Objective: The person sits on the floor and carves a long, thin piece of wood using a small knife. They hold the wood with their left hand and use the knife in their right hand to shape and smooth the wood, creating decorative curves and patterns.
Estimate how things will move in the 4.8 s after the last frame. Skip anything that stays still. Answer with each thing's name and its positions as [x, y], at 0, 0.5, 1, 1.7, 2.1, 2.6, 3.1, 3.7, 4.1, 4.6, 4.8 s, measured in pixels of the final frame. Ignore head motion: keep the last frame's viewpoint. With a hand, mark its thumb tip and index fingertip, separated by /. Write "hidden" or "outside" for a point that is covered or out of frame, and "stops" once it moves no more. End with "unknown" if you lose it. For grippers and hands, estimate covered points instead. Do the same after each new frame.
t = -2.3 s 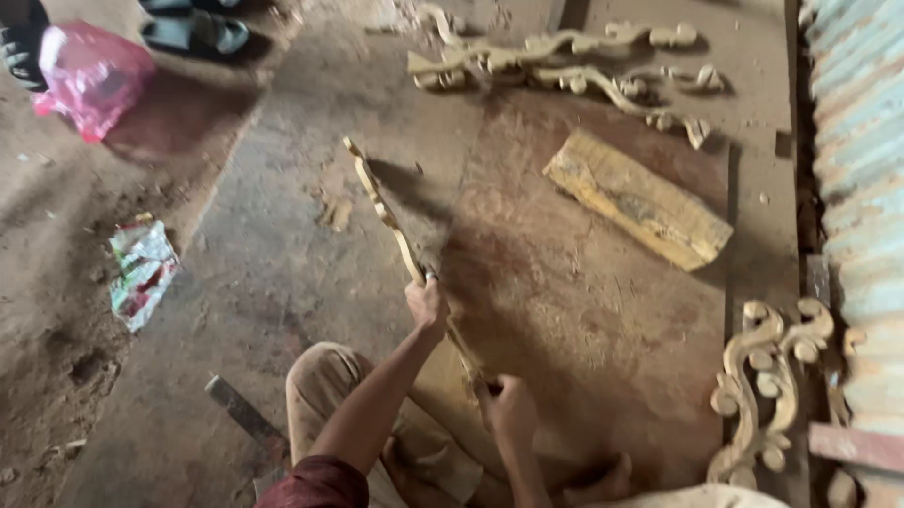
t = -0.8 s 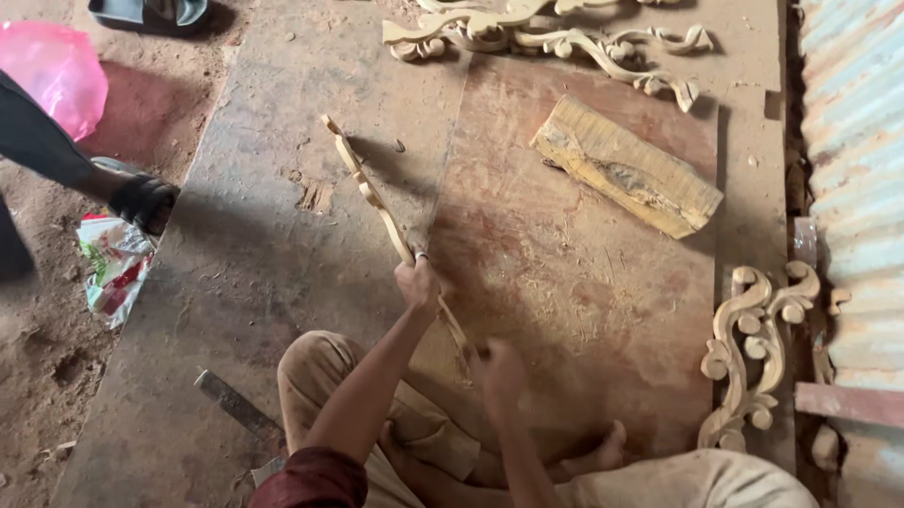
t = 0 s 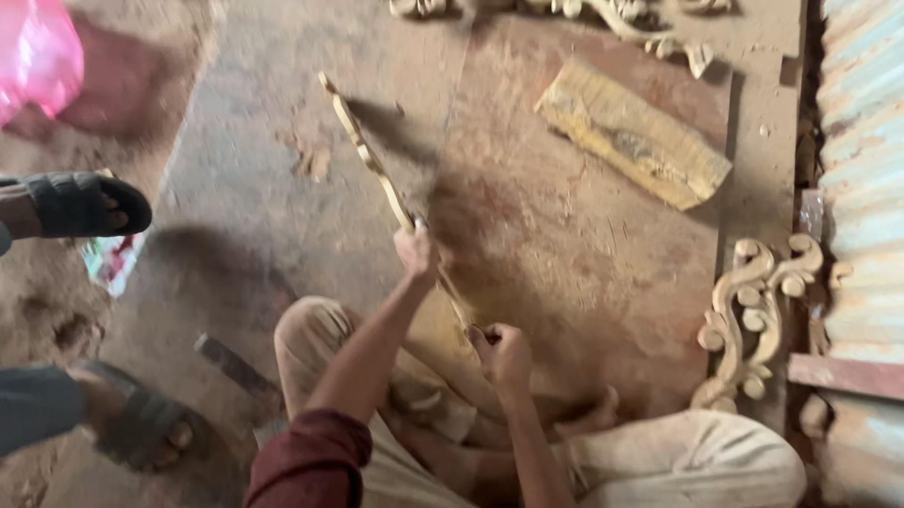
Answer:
long thin carved wooden scroll piece: [408, 226] [436, 231] [478, 250] [477, 249] [483, 244] [488, 247] [494, 252] stops
small dark smoothing tool: [487, 334] [542, 369] [543, 378] [539, 374] [539, 395] [542, 396] [546, 397] stops
left hand: [421, 216]/[429, 233] [419, 197]/[436, 218] [440, 238]/[458, 258] [508, 383]/[517, 359] [499, 334]/[518, 297] [482, 314]/[503, 285] [475, 309]/[488, 278] [491, 368]/[528, 358] [478, 334]/[512, 314] [470, 292]/[499, 262] [473, 303]/[502, 269]
right hand: [467, 326]/[481, 333] [517, 370]/[531, 369] [532, 382]/[540, 372] [524, 377]/[522, 383] [539, 374]/[522, 385] stops

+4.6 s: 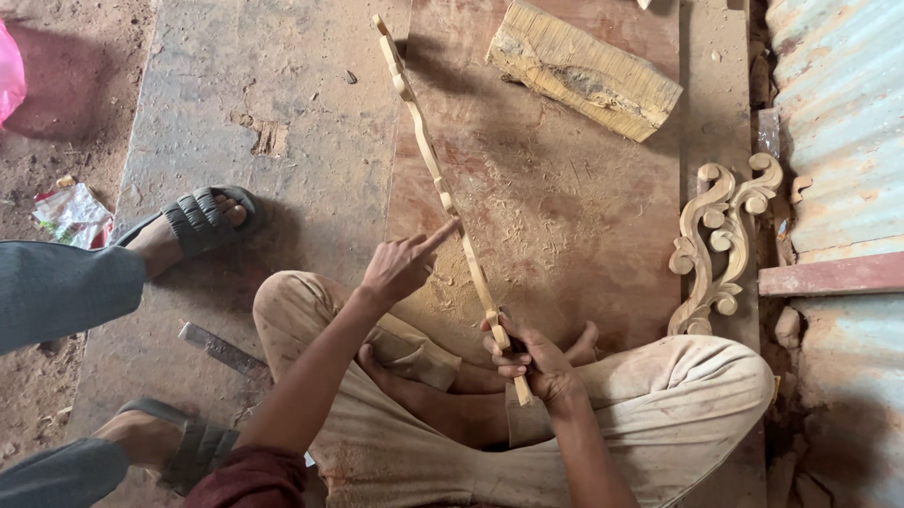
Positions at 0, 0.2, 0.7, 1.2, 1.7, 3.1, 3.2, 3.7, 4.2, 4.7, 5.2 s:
long thin carved wooden scroll piece: [449, 203] [447, 203] [445, 203] [443, 203] [430, 211] [391, 229] [388, 228] [372, 217] [364, 193] [407, 281] [377, 344]
small dark smoothing tool: [514, 340] [515, 341] [510, 341] [510, 340] hidden [461, 347] [459, 350] [457, 332] [501, 289] [588, 253] hidden
left hand: [431, 251]/[454, 217] [434, 261]/[457, 223] [449, 331]/[481, 298] [453, 298]/[470, 262] [417, 260]/[425, 232] [404, 209]/[400, 201] [398, 201]/[399, 199] [369, 181]/[379, 192] [379, 182]/[386, 185] [413, 285]/[423, 274] [373, 344]/[388, 336]
right hand: [506, 313]/[488, 328] [504, 314]/[487, 327] [503, 314]/[486, 328] [500, 316]/[484, 328] [490, 324]/[469, 339] [441, 348]/[449, 352] [439, 352]/[445, 347] [436, 331]/[447, 312] [493, 293]/[497, 277] [578, 251]/[595, 216] [501, 283]/[513, 245]

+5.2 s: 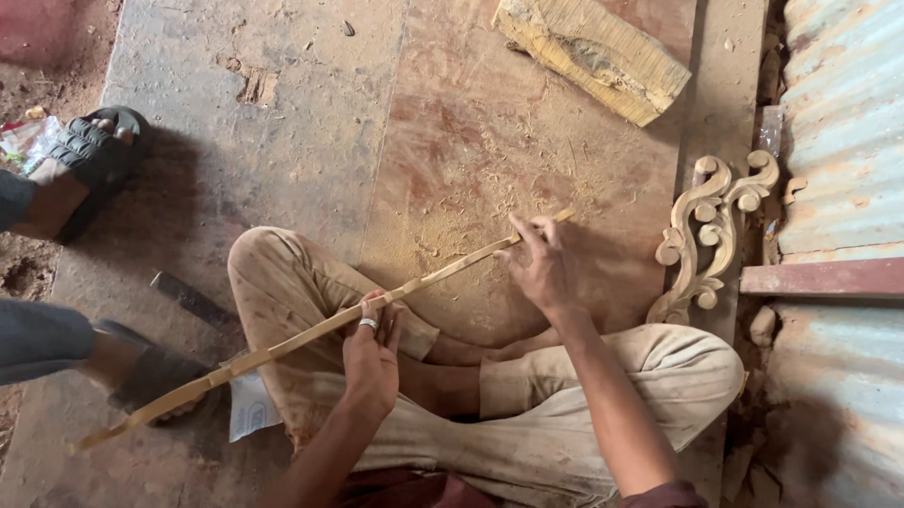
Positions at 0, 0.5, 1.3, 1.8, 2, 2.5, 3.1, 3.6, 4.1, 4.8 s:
long thin carved wooden scroll piece: [370, 306] [371, 304] [373, 263] [373, 255] [373, 250] [380, 256] stops
small dark smoothing tool: hidden hidden [438, 253] [437, 265] [426, 240] [439, 258] [443, 261] [427, 231] [439, 258] [442, 255]
left hand: [366, 306]/[381, 298] [407, 293]/[402, 276] [405, 255]/[405, 256] [411, 251]/[406, 247] [406, 246]/[404, 246] [419, 250]/[411, 245] [417, 251]/[413, 248] [414, 245]/[412, 239] stops
right hand: [498, 253]/[514, 216] [516, 249]/[518, 221] [443, 252]/[438, 245] [426, 271]/[433, 227] [427, 260]/[418, 226] [440, 267]/[437, 224] [447, 262]/[437, 214] [436, 261]/[427, 221] [445, 267]/[441, 224] [441, 259]/[437, 217]

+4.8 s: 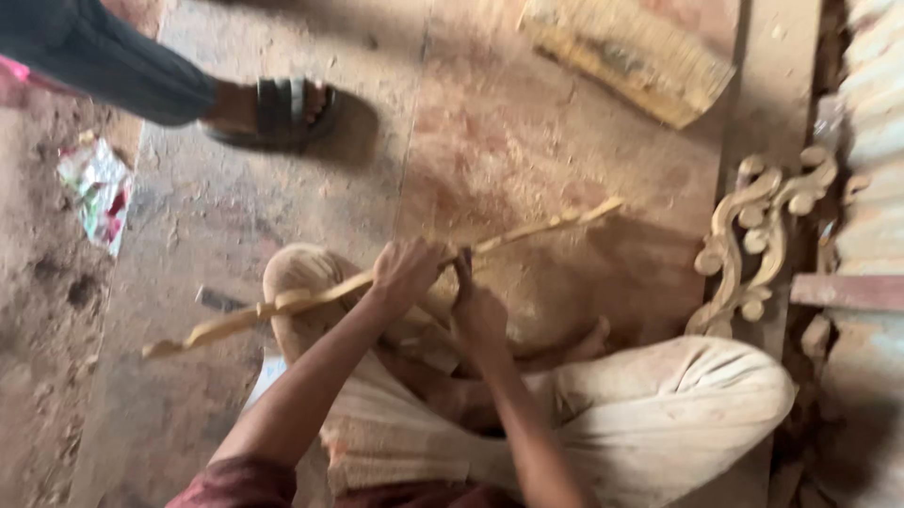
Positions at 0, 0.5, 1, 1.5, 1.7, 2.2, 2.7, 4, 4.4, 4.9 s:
small dark smoothing tool: [465, 267] [455, 235] [465, 265] [459, 239] [466, 265] [463, 234] [461, 239] [458, 241] [461, 239] [466, 276]
right hand: [464, 270]/[460, 228] [463, 269]/[453, 243] [472, 284]/[464, 237] [465, 276]/[457, 247] [471, 283]/[463, 237] [470, 277]/[457, 234] [468, 278]/[458, 242] [464, 281]/[453, 240] [463, 275]/[455, 237] [470, 289]/[462, 241]

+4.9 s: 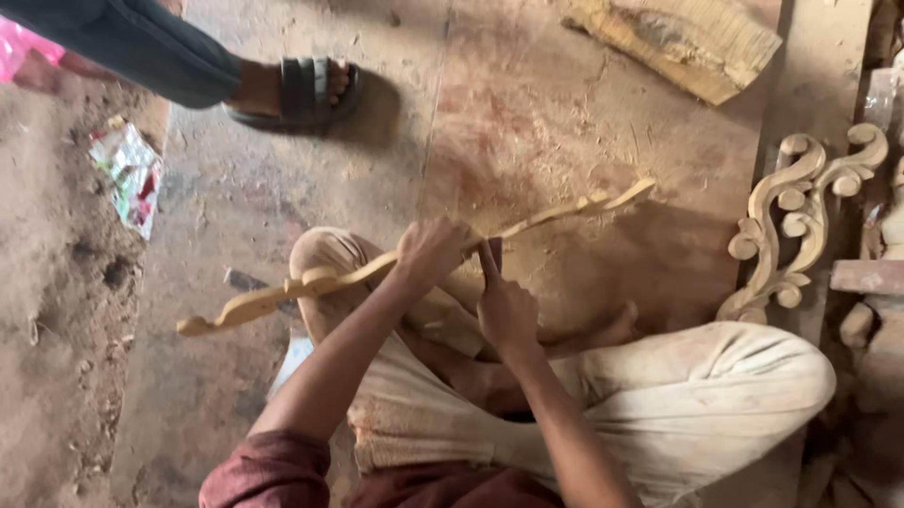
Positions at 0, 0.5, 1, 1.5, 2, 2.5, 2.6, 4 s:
small dark smoothing tool: [492, 258] [486, 220] [488, 233] [491, 248] [486, 221] [495, 247] [494, 243] [501, 247]
right hand: [495, 271]/[488, 222] [491, 261]/[478, 221] [492, 267]/[483, 221] [492, 265]/[488, 227] [487, 254]/[473, 236] [494, 262]/[490, 221] stops

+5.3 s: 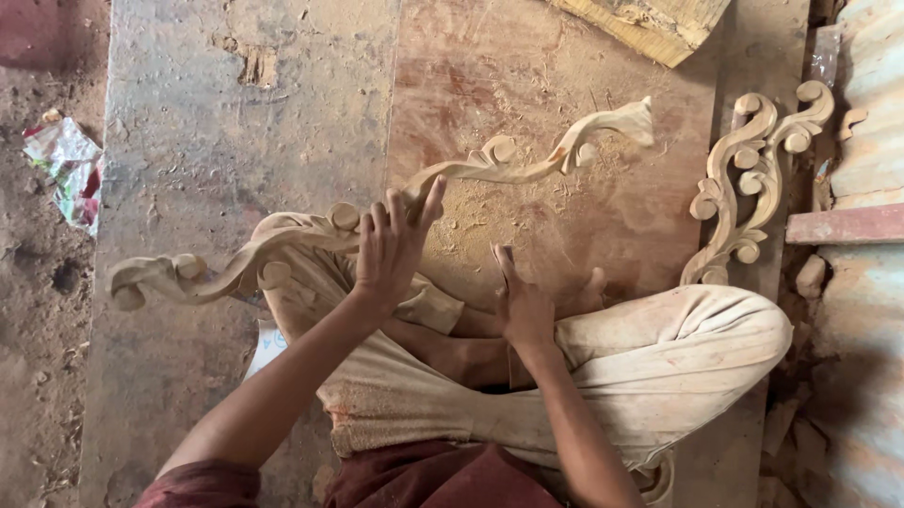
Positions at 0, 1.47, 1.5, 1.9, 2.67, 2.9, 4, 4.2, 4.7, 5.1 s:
long thin carved wooden scroll piece: [395, 212] [495, 281] [492, 284] [454, 292] [434, 302] [431, 301] [445, 297] [446, 295] [433, 274] [421, 276]
small dark smoothing tool: [503, 260] [493, 265] [491, 266] [501, 273] [514, 262] [509, 265] [511, 197] [502, 204] [472, 200] [457, 207]
left hand: [409, 218]/[436, 181] [428, 357]/[491, 270] [428, 356]/[489, 267] [458, 319]/[469, 256] [459, 299]/[452, 260] [458, 291]/[452, 265] [454, 267]/[456, 269] [445, 236]/[449, 243] [442, 188]/[463, 213] [431, 206]/[448, 212]
right hand: [499, 291]/[499, 242] [488, 292]/[493, 269] [489, 290]/[494, 276] [487, 281]/[503, 253] [505, 264]/[522, 260] [508, 265]/[518, 256] [492, 189]/[499, 199] [487, 191]/[493, 199] [457, 190]/[459, 199] [443, 197]/[438, 194]

